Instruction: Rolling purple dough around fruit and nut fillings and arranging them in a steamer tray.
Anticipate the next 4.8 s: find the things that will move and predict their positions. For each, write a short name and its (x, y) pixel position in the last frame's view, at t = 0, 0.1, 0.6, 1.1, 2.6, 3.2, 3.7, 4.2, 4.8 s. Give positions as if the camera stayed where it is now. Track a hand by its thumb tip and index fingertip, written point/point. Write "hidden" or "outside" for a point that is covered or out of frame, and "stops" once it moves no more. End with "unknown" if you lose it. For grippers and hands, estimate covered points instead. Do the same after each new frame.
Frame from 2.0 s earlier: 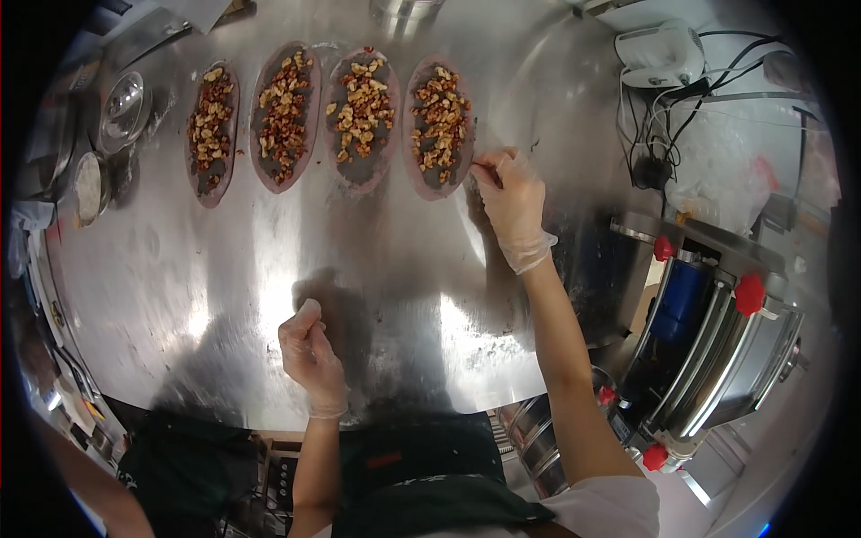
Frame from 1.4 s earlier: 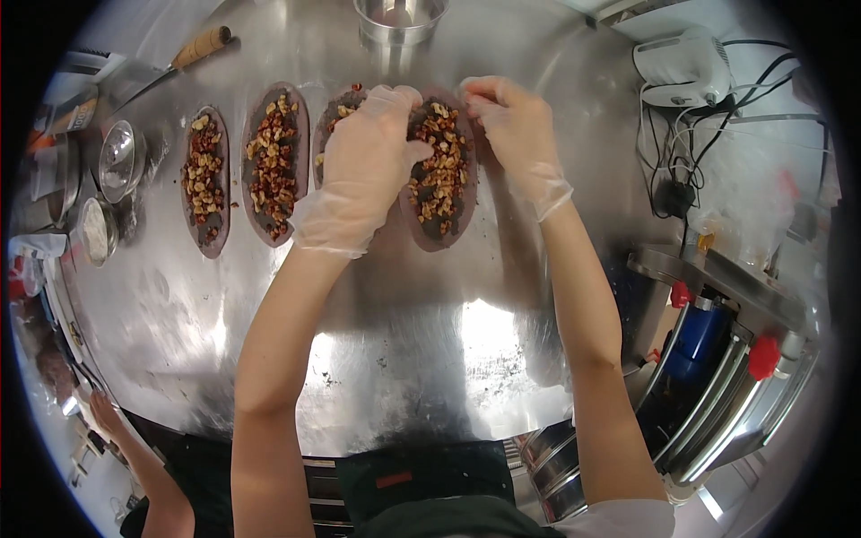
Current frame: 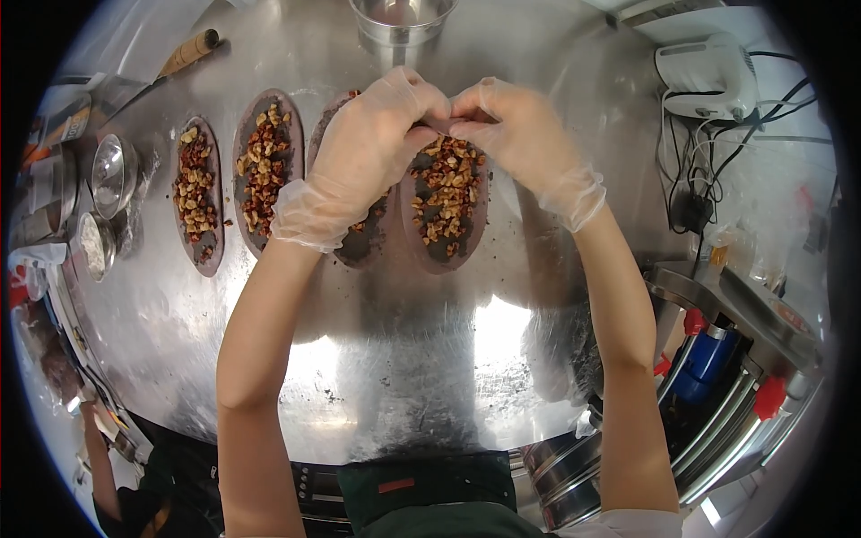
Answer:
purple dough with fruit and nut filling: (445, 192) (447, 193) (449, 197) (451, 197) (466, 209) (461, 212) (462, 215) (463, 213) (464, 233)
left hand: (434, 131)/(446, 115) (434, 126)/(443, 108) (439, 145)/(447, 131) (441, 161)/(453, 137) (453, 232)/(459, 174) (446, 236)/(449, 175) (443, 230)/(448, 177) (445, 233)/(453, 182) (439, 261)/(450, 199)
right hand: (457, 131)/(455, 122) (459, 135)/(458, 123) (460, 151)/(455, 129) (468, 183)/(465, 141) (469, 227)/(466, 180) (499, 223)/(500, 179) (482, 240)/(485, 236) (484, 235)/(500, 229) (461, 256)/(461, 197)

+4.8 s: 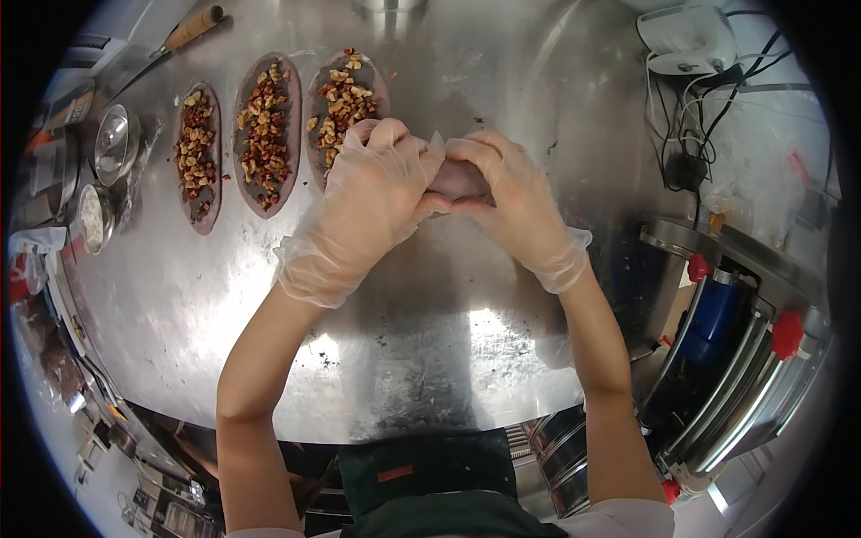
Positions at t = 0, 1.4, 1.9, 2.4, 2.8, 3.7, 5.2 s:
purple dough with fruit and nut filling: (456, 180) (441, 214) (445, 216) (451, 213) (446, 217) stops
left hand: (433, 210)/(441, 145) (436, 255)/(435, 175) (389, 296)/(354, 249) (407, 222)/(407, 213) (408, 230)/(407, 216) (385, 257)/(382, 242) (482, 286)/(487, 257)
right hand: (455, 204)/(451, 141) (461, 243)/(445, 177) (460, 246)/(437, 181) (464, 243)/(440, 176) (461, 242)/(436, 176) (465, 249)/(433, 182) (496, 276)/(499, 256)

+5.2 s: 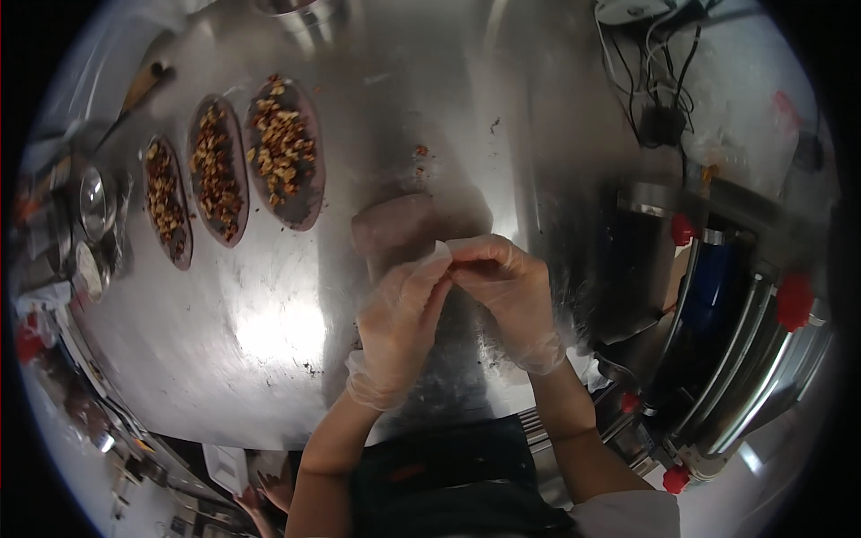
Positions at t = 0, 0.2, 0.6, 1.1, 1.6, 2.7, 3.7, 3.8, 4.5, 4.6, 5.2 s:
purple dough with fruit and nut filling: (396, 223) (405, 223) (397, 226) (400, 227) (395, 226) (402, 224) (393, 233) (399, 227) (422, 335) (438, 375) (608, 496)
left hand: (443, 282)/(437, 254) (401, 255)/(397, 186) (381, 257)/(385, 192) (390, 257)/(393, 187) (387, 264)/(377, 188) (397, 256)/(389, 186) (395, 297)/(356, 264) (418, 274)/(394, 238) (425, 339)/(422, 292) (438, 379)/(428, 328) (591, 488)/(604, 464)
right hand: (454, 271)/(453, 250) (455, 221)/(456, 203) (429, 219)/(428, 197) (436, 194)/(436, 162) (442, 207)/(438, 193) (453, 219)/(441, 198) (425, 238)/(386, 196) (426, 234)/(394, 186) (452, 329)/(458, 281) (462, 371)/(473, 323) (596, 495)/(614, 477)

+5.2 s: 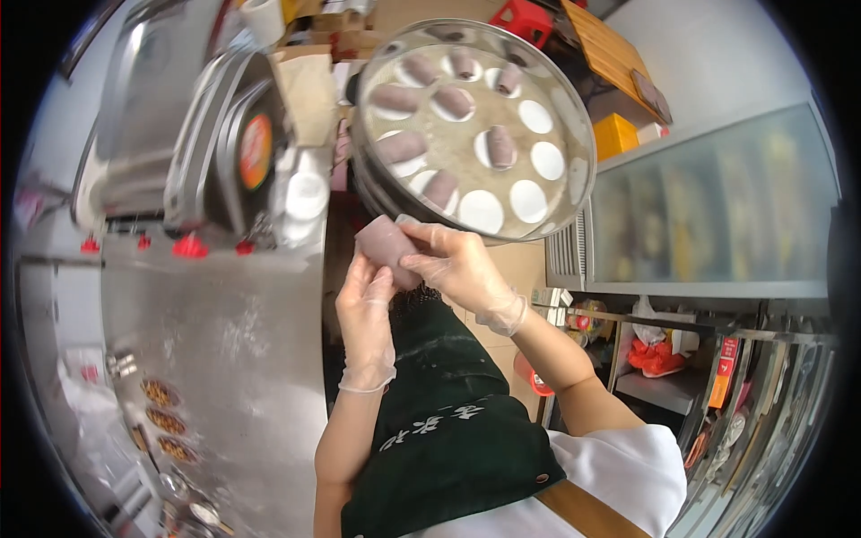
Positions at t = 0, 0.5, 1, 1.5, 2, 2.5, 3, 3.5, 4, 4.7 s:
purple dough with fruit and nut filling: (389, 250) (545, 122) (534, 114) (535, 114) (526, 110) (531, 107) (533, 109) (535, 120) hidden hidden
left hand: (384, 270)/(374, 240) (533, 129)/(529, 129) (523, 120)/(519, 120) (520, 121)/(520, 111) (521, 154)/(525, 143) (519, 159)/(522, 144) (521, 171)/(535, 146) (375, 299)/(354, 265) (310, 456)/(301, 488) (272, 463)/(274, 493)
right hand: (405, 262)/(402, 222) (537, 140)/(540, 132) (525, 129)/(523, 118) (521, 138)/(522, 128) (523, 122)/(515, 109) (530, 122)/(519, 107) (543, 145)/(528, 116) (537, 91)/(533, 79) (259, 290)/(230, 275) (209, 353)/(183, 351)

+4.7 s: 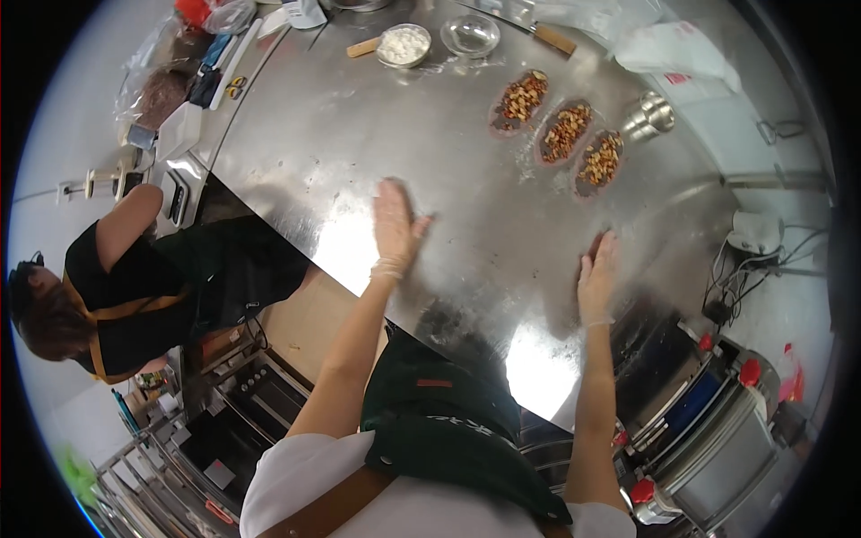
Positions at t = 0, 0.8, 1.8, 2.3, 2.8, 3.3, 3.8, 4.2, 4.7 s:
metal dough scraper with wooden handle: (366, 40) (377, 41) (417, 192) (364, 196) (467, 169) (491, 264) (666, 194) (624, 249) (587, 268)
left hand: (434, 219)/(393, 183) (377, 60)/(376, 37) (418, 224)/(416, 187) (364, 225)/(356, 196) (471, 254)/(464, 212) (392, 184)/(388, 162) (401, 186)/(405, 167) (397, 184)/(403, 166) (394, 182)/(399, 163)
right hand: (588, 259)/(612, 235) (452, 232)/(451, 210) (476, 287)/(473, 276) (495, 309)/(493, 297) (469, 200)/(476, 188) (482, 285)/(481, 263) (675, 215)/(677, 206) (632, 278)/(632, 275) (589, 285)/(589, 286)

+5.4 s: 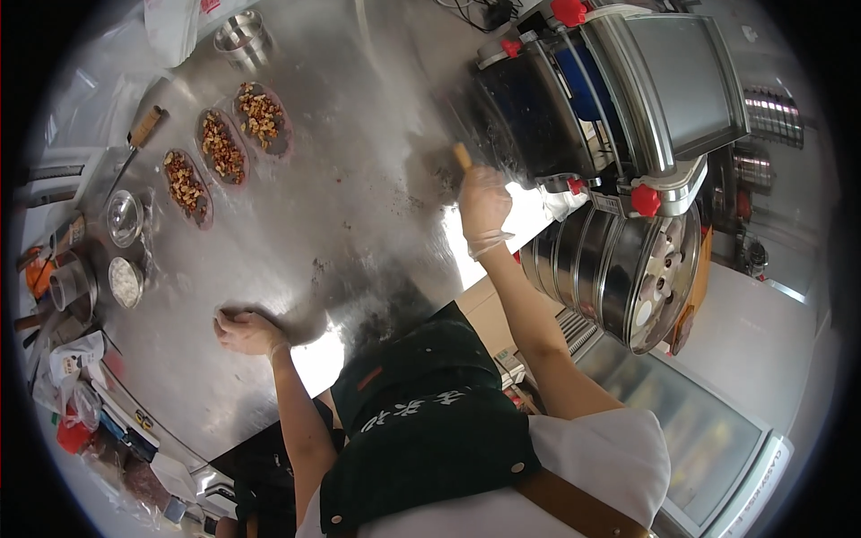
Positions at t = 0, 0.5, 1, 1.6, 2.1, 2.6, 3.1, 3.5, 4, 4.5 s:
metal dough scraper with wooden handle: (459, 167) (372, 133) (418, 186) (275, 228) (389, 189) (345, 267) (301, 134) (289, 100) (380, 59) (380, 59)
left hand: (229, 318)/(221, 312) (236, 314)/(221, 305) (241, 313)/(223, 303) (239, 343)/(228, 333) (324, 313)/(285, 301) (325, 298)/(286, 277) (262, 157)/(232, 135) (255, 130)/(229, 111) (222, 116)/(220, 105) (239, 94)/(243, 83)
right hand: (470, 179)/(470, 184) (384, 155)/(387, 147) (423, 201)/(431, 198) (291, 237)/(284, 229) (381, 208)/(389, 198) (343, 264)/(348, 257) (298, 127)/(308, 127) (288, 90)/(306, 85) (321, 63)/(312, 49) (270, 88)/(263, 84)

